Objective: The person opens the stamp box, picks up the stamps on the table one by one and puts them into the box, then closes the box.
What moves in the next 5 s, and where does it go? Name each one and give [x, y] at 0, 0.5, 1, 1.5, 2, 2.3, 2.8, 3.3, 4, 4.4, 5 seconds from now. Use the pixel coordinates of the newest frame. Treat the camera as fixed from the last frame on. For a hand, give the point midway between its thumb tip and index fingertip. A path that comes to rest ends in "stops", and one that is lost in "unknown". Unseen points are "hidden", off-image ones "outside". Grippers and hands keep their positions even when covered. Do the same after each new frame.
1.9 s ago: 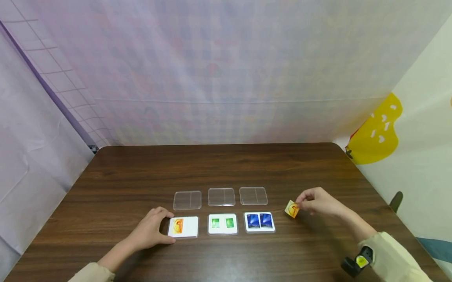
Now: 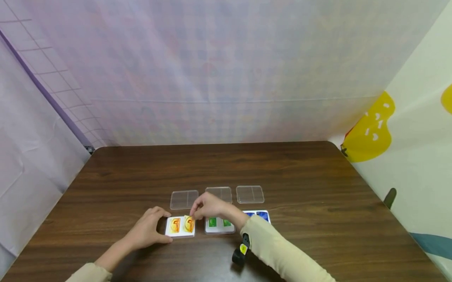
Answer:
clear plastic lid: [184, 200] [184, 200] [184, 200] [184, 200] [184, 200] [184, 200] [185, 199] [187, 200] [190, 214] [183, 225] [180, 225]
right hand: [200, 216] [199, 215] [199, 216] [201, 212] [204, 196] [202, 193] [201, 196] [202, 197] [207, 213] [202, 222] [198, 224]

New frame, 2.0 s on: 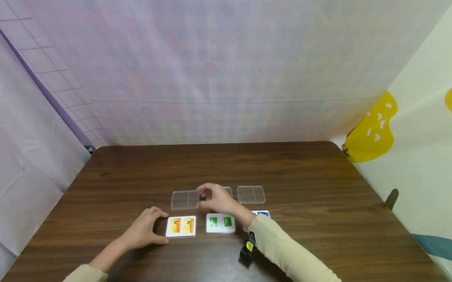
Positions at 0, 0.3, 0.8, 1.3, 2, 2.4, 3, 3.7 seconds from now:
clear plastic lid: [185, 200] [185, 200] [185, 200] [187, 200] [191, 215] [184, 225] [181, 226] [180, 226]
right hand: [204, 197] [203, 193] [202, 196] [203, 198] [208, 213] [202, 222] [199, 224] [198, 224]

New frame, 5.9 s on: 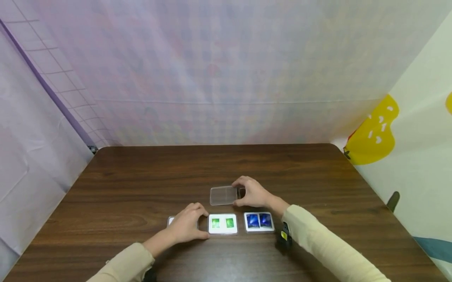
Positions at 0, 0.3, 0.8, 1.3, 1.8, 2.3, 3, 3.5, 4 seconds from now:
clear plastic lid: [224, 195] [226, 195] [229, 203] [228, 219] [224, 223] [223, 223] [224, 223] [218, 219] [218, 219]
left hand: [216, 223] [216, 223] [216, 223] [216, 223] [216, 223] [216, 223] [216, 223] [219, 221] [242, 218]
right hand: [239, 193] [241, 193] [246, 201] [245, 216] [241, 220] [239, 221] [239, 222] [245, 214] [265, 195]

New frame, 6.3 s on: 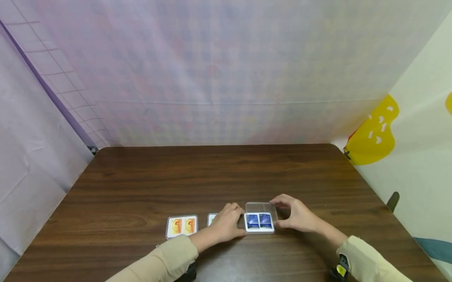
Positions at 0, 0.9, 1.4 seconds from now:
clear plastic lid: [261, 213] [259, 223] [258, 223]
right hand: [277, 210] [274, 218] [273, 220]

